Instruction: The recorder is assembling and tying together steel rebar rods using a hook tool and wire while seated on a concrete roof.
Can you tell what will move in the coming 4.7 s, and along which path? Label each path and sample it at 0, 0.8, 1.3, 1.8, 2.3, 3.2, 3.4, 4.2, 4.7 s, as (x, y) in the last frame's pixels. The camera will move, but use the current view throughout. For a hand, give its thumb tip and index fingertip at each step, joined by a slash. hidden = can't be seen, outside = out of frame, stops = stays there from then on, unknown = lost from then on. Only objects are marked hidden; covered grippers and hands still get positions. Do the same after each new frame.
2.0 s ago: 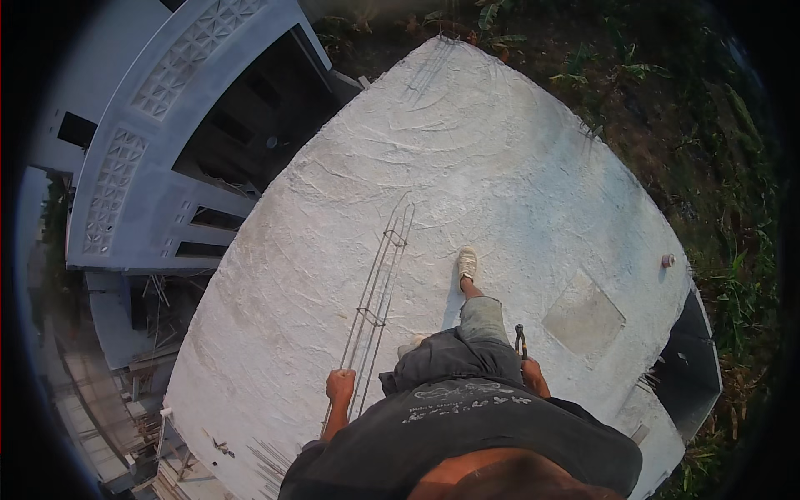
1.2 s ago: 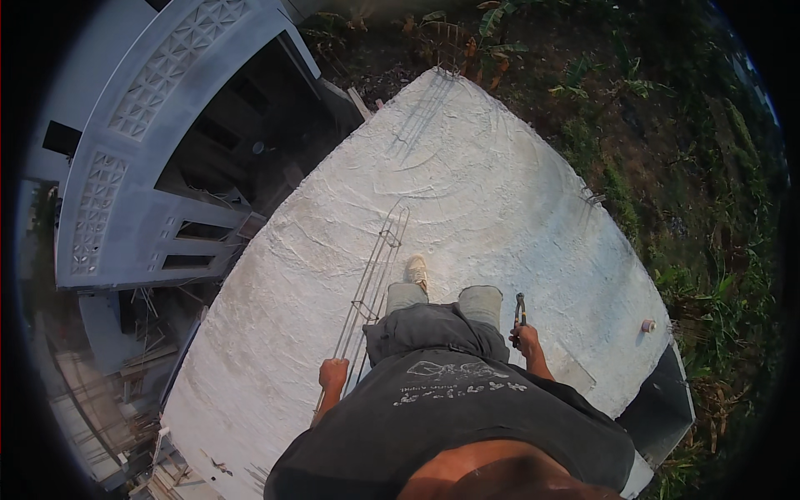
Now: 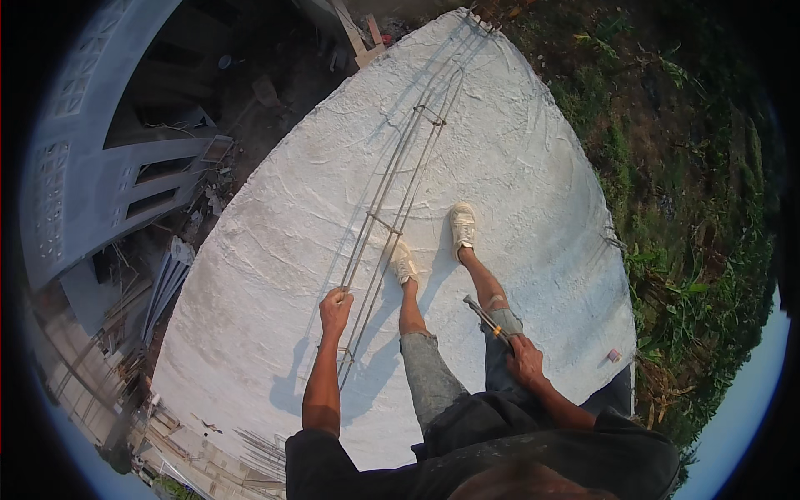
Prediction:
steel rebar cage: (385, 225) (365, 154) stops
steel tying pincers: (490, 324) (489, 311) (364, 288) (314, 294) (352, 350) outside outside (474, 6) (509, 26)
left hand: (350, 296)/(348, 298) (320, 259)/(311, 253) (334, 277)/(349, 260) (308, 268)/(305, 253) (355, 343)/(347, 328) outside outside outside (494, 1)/(485, 2)
right hand: (509, 353)/(511, 339) (505, 347)/(506, 331) (409, 342)/(406, 321) (522, 315)/(523, 287) (576, 225)/(565, 210) (492, 89)/(483, 86) (478, 88)/(469, 86) (472, 29)/(481, 19) (512, 44)/(513, 30)

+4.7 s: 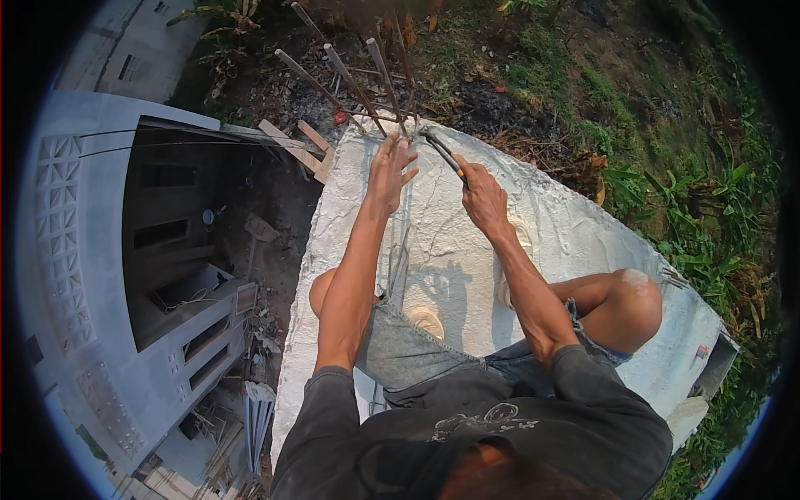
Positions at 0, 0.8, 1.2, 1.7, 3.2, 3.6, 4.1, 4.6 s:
steel rebar cage: (395, 285) (395, 285) (395, 285) (400, 377) (331, 361) (321, 371) (336, 362) (306, 353)
steel tying pincers: (448, 156) (442, 134) (455, 178) (441, 224) stops
left hand: (403, 141)/(395, 136) (406, 128)/(399, 116) (283, 272)/(287, 266) (387, 396)/(404, 381) (340, 403)/(342, 382) (330, 403)/(320, 395) (347, 420)/(336, 391) (319, 405)/(316, 390)
right hand: (467, 183)/(457, 157) (473, 161)/(453, 131) (473, 199)/(463, 177) (420, 90)/(438, 51) (386, 24)/(366, 16) (371, 22)/(352, 17) (381, 26)/(362, 20) (376, 31)/(358, 26)

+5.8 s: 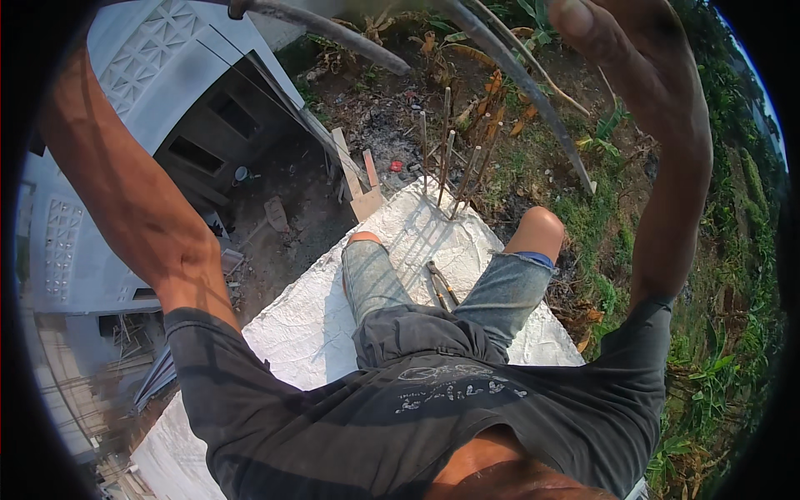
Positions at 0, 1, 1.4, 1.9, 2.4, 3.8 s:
steel rebar cage: (362, 31) (479, 39) (454, 24) (459, 67) (450, 81) (453, 68)
right hand: (603, 75)/outside outside (463, 10)/outside (466, 85)/(485, 31) (456, 85)/(486, 33) (455, 116)/(469, 68)

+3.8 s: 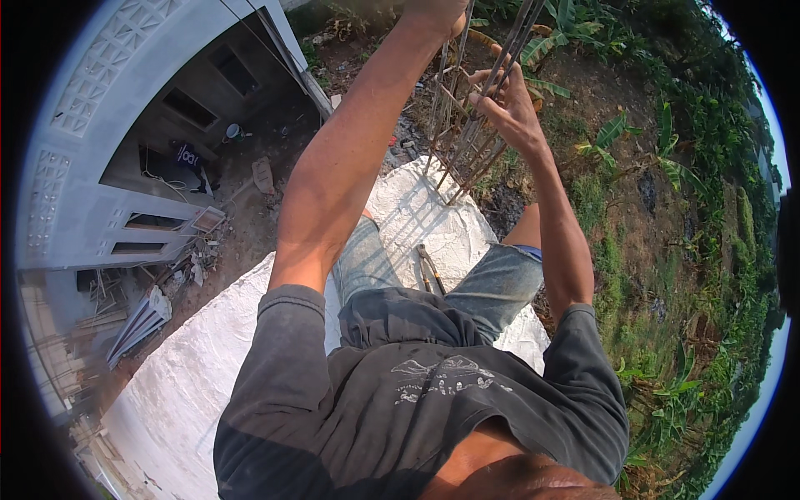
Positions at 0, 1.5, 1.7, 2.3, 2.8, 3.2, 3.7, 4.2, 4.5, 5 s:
steel rebar cage: (485, 44) (506, 41) (483, 54) (468, 68) (485, 54) (481, 56) (409, 19) (206, 16) (121, 220) (185, 375)
left hand: outside (452, 106)/(454, 90) (452, 113)/(445, 93) (439, 122)/(437, 101) (450, 119)/(445, 86) outside outside unknown
right hand: (474, 95)/(496, 48) (477, 110)/(501, 68) (476, 110)/(500, 66) (465, 119)/(485, 72) (471, 115)/(492, 67) (476, 102)/(497, 54) (492, 88)/(507, 70) (461, 77)/(482, 67) (444, 62)/(480, 58) (473, 69)/(475, 78)

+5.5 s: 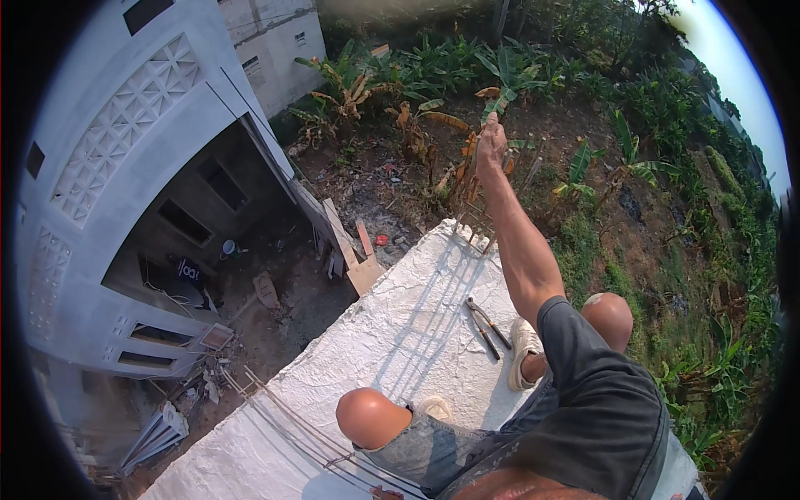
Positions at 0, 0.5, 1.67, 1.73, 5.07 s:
steel rebar cage: (344, 462) (339, 457) (336, 458) (323, 457) hidden
left hand: (346, 477)/(347, 476) (383, 466)/(367, 472) (354, 474)/(355, 476) (347, 466)/(349, 471) unknown
right hand: (492, 112)/(480, 128) (488, 113)/(478, 128) (479, 145)/(494, 130) (481, 152)/(499, 141) (508, 174)/(519, 140)

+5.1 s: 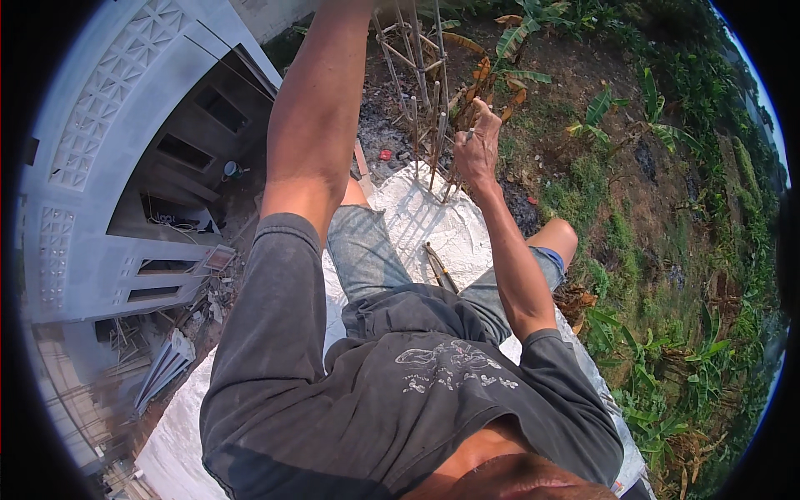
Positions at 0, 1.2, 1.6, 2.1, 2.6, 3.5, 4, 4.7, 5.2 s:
steel rebar cage: hidden (426, 70) (429, 67) (444, 55) (439, 50) (437, 50) (446, 43) (446, 49) (435, 46)
right hand: (462, 134)/(476, 100) (465, 135)/(476, 99) (465, 136)/(474, 100) (460, 136)/(471, 101) (447, 110)/(477, 79) (445, 100)/(448, 97) (441, 90)/(446, 89) (450, 93)/(450, 97) (450, 94)/(449, 95)

